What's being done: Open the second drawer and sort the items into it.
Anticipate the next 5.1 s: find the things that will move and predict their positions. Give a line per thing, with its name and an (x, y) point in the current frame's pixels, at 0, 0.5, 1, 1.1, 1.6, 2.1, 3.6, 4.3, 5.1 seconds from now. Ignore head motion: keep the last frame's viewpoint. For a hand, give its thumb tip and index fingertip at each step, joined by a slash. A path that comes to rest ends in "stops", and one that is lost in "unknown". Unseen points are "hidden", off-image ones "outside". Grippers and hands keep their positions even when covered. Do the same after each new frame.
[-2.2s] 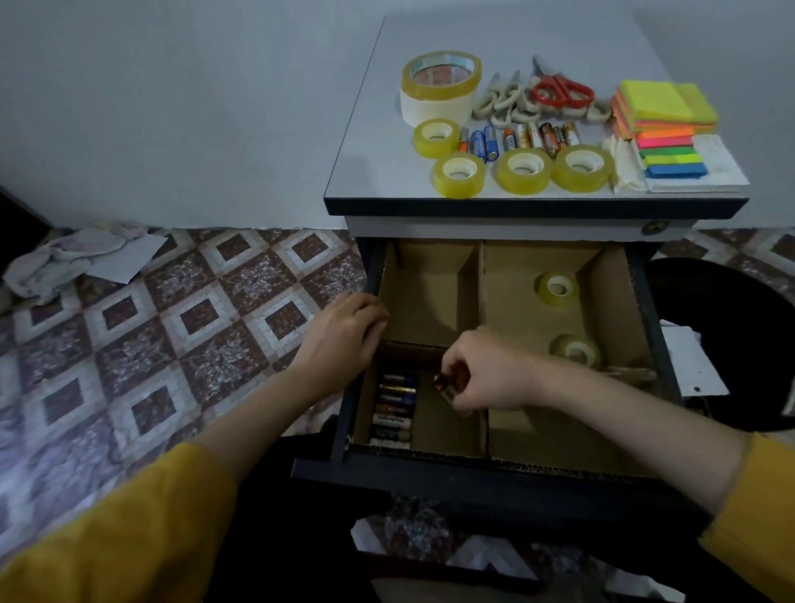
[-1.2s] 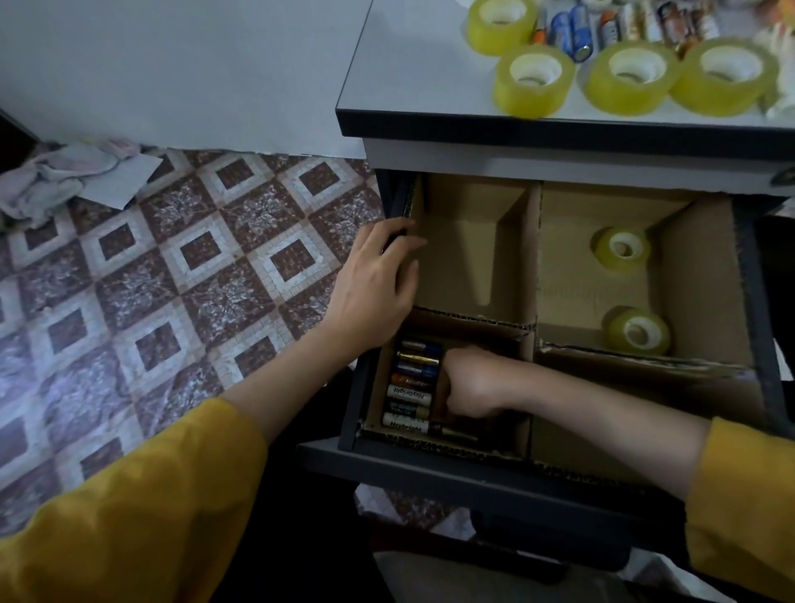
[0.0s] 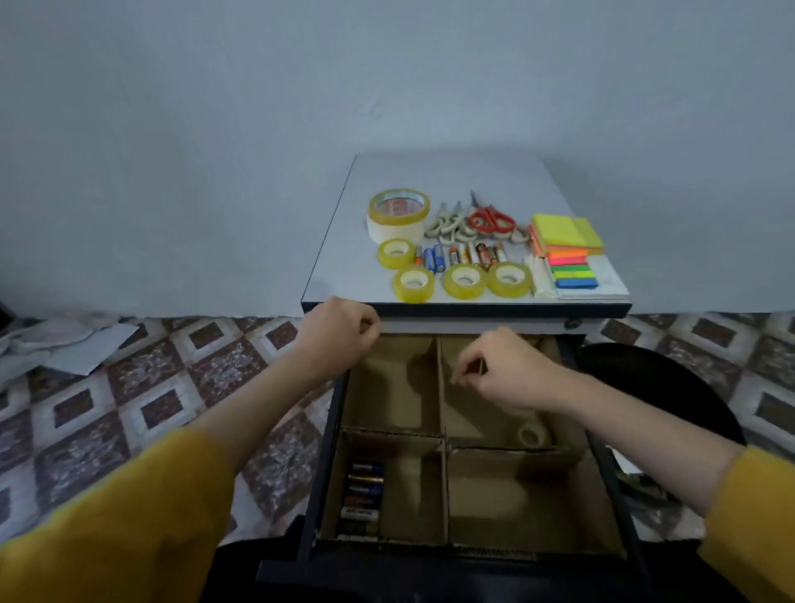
red-brown battery: (483, 254) (483, 254) (483, 255) (483, 255) (483, 257) (478, 234) hidden (397, 531) (397, 531)
shiny gold battery: (492, 254) (492, 254) (499, 251) (500, 250) (508, 247) (511, 239) (421, 388) (420, 399) (409, 508)
left hand: (378, 317)/(378, 323) (420, 243)/(419, 247) (486, 251)/(480, 237) (490, 257)/(485, 236) (488, 267)/(487, 236) (483, 245)/(487, 214) (410, 515)/(424, 504) (402, 497)/(406, 494) (357, 388)/(364, 385)
right hand: (459, 375)/(446, 381) (547, 236)/(535, 244) (506, 240)/(507, 233) (501, 240)/(507, 230) (504, 232)/(523, 228) (513, 226)/(519, 235) (419, 392)/(408, 385) (418, 404)/(409, 397) (405, 500)/(407, 509)

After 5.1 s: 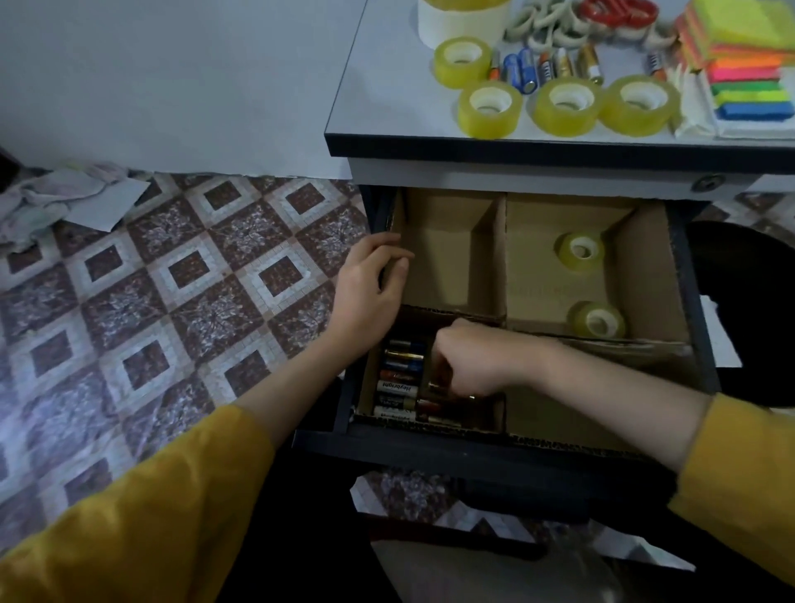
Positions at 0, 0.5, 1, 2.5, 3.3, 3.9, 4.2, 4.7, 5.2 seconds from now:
blue battery: (512, 71) (512, 71) (512, 71) (512, 71) (531, 48) (600, 18) (473, 312) (454, 390) (467, 386)
yellow and white battery: (563, 63) (563, 63) (563, 63) (563, 63) (640, 19) (606, 95) (511, 269) (471, 278) (470, 279)
left hand: (399, 256)/(408, 254) (405, 256)/(409, 260) (404, 257)/(407, 256) (524, 53)/(521, 29) (540, 60)/(536, 16) (580, 56)/outside (454, 339)/(487, 291) (451, 375)/(467, 365) (458, 378)/(464, 369)
right hand: (450, 383)/(454, 393) (440, 373)/(434, 376) (449, 353)/(454, 367) (593, 40)/(623, 20) (632, 34)/(666, 14) (588, 85)/(600, 112) (497, 261)/(503, 272) (461, 277)/(466, 279) (461, 279)/(464, 277)

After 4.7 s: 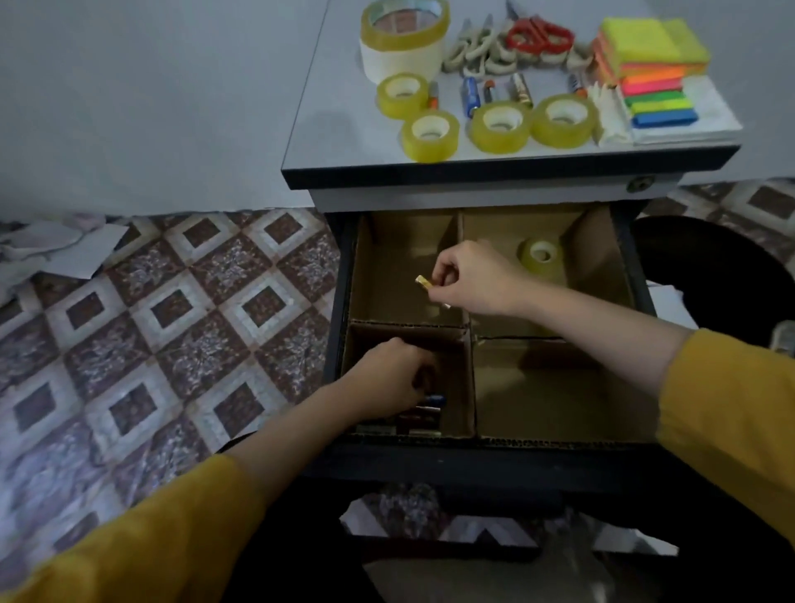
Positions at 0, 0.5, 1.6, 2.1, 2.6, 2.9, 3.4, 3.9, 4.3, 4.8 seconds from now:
yellow and white battery: (432, 291) (432, 292) (432, 292) (432, 291) (436, 288) (424, 361) (422, 373) (420, 383) stops
left hand: (425, 386)/(441, 374) (434, 389)/(440, 379) (431, 411)/(449, 419) (432, 384)/(448, 379) (405, 362)/(412, 359) (358, 314)/(348, 269) (361, 290)/(348, 254) (361, 290)/(349, 254) (379, 253)/(389, 241) (424, 84)/(425, 87)
right hand: (423, 291)/(429, 292) (423, 292)/(427, 290) (423, 288)/(426, 287) (423, 288)/(426, 285) (427, 287)/(426, 285) (420, 364)/(415, 358) (423, 367)/(412, 372) (432, 357)/(427, 375) (464, 283)/(455, 289) (655, 46)/(641, 53)

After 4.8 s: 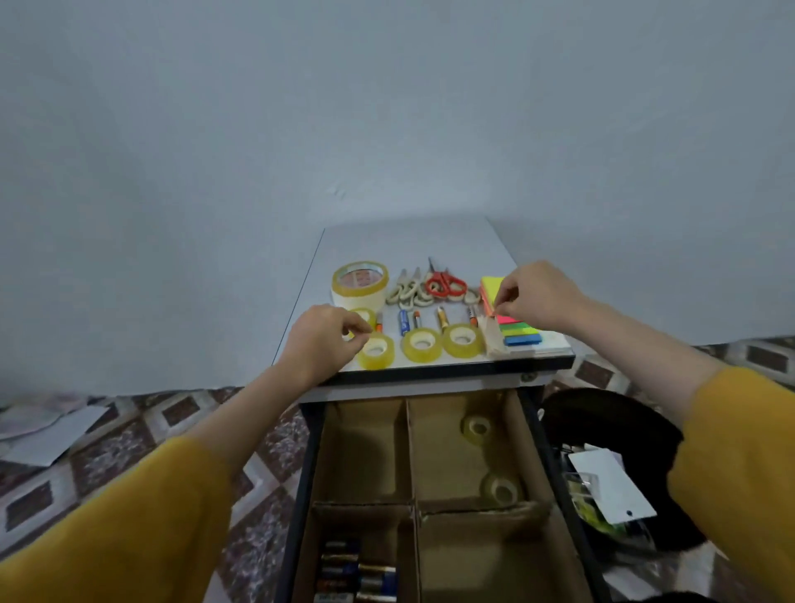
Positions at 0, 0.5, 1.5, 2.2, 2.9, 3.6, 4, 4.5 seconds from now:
blue battery: (404, 323) (404, 323) (388, 303) (365, 571) (372, 556) (378, 544) stops
gold and white battery: (442, 318) (442, 318) (448, 297) (417, 480) (424, 478) (418, 471) (364, 549) (370, 552)
left hand: (366, 329)/(368, 328) (391, 299)/(391, 302) (386, 305)/(384, 296) (372, 572)/(378, 561) (379, 543)/(382, 541) (322, 501)/(331, 486) (312, 475)/(308, 444) (315, 480)/(315, 457)
right hand: (499, 307)/(495, 309) (471, 300)/(472, 303) (438, 291)/(453, 299) (410, 477)/(413, 476) (419, 477)/(419, 472) (412, 470)/(410, 462) (376, 537)/(371, 555) (390, 537)/(379, 559)

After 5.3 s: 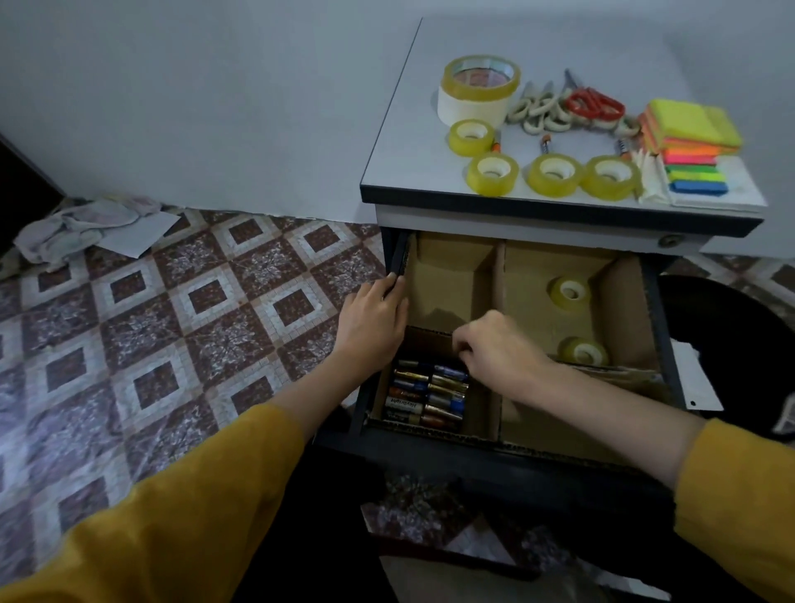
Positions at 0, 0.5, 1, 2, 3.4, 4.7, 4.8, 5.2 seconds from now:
thin orange and silver battery: (497, 142) (497, 142) (497, 142) hidden (566, 83) hidden hidden (480, 425)
thin orange and silver battery: (545, 144) (545, 144) (545, 144) (545, 144) (573, 81) hidden hidden (470, 424)
thin orange and silver battery: (622, 149) (622, 149) hidden hidden (625, 83) (490, 327) stops
left hand: (402, 298)/(398, 280) (439, 205)/(440, 202) (489, 95)/(479, 106) (501, 130)/(498, 123) (573, 55)/(567, 51) (470, 395)/(472, 396) (470, 395)/(470, 396) (467, 387)/(471, 391)
right hand: (462, 347)/(449, 355) (617, 213)/(609, 213) (634, 137)/(636, 139) (629, 134)/(624, 127) (628, 80)/(628, 87) (483, 316)/(480, 304) stops

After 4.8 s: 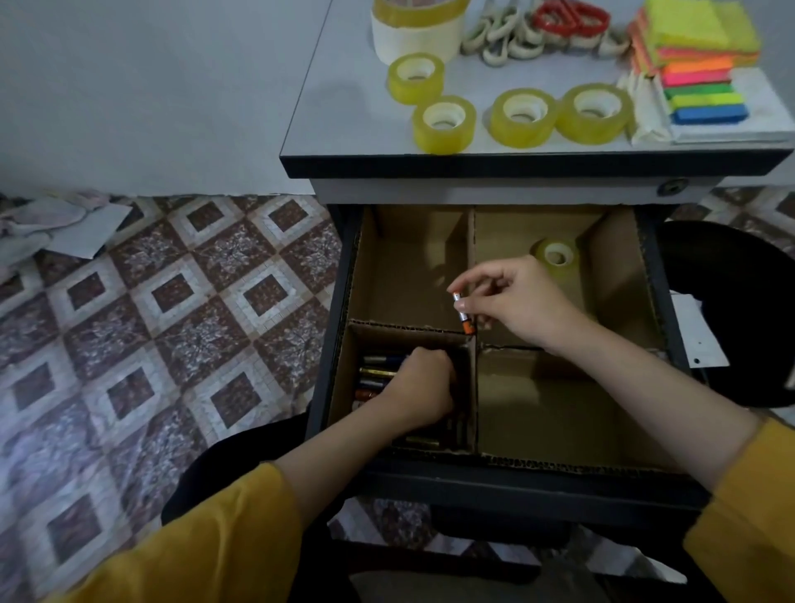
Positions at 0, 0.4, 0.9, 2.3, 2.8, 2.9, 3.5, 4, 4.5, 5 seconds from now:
small yellowish tape roll: (443, 124) (443, 124) (443, 124) (443, 124) (443, 124) (443, 124) (443, 124) (443, 124) (439, 116) (490, 247)
wider yellowish tape roll: (594, 113) (594, 113) (594, 113) (594, 113) (594, 113) (594, 113) (594, 113) (594, 113) (595, 98) (627, 265)
left hand: (449, 389)/(450, 389) (444, 383)/(450, 385) (447, 374)/(455, 369) (370, 268)/(372, 264) (367, 268)/(371, 263) (366, 267)/(368, 261) (373, 268)/(366, 283) (461, 114)/(432, 66) (469, 117)/(441, 65) (521, 277)/(518, 211)
right hand: (453, 305)/(446, 290) (456, 304)/(447, 289) (466, 310)/(459, 295) (428, 389)/(415, 384) (427, 381)/(418, 378) (427, 383)/(419, 381) (497, 289)/(497, 297) (593, 114)/(580, 22) (616, 94)/(584, 25) (626, 277)/(632, 237)

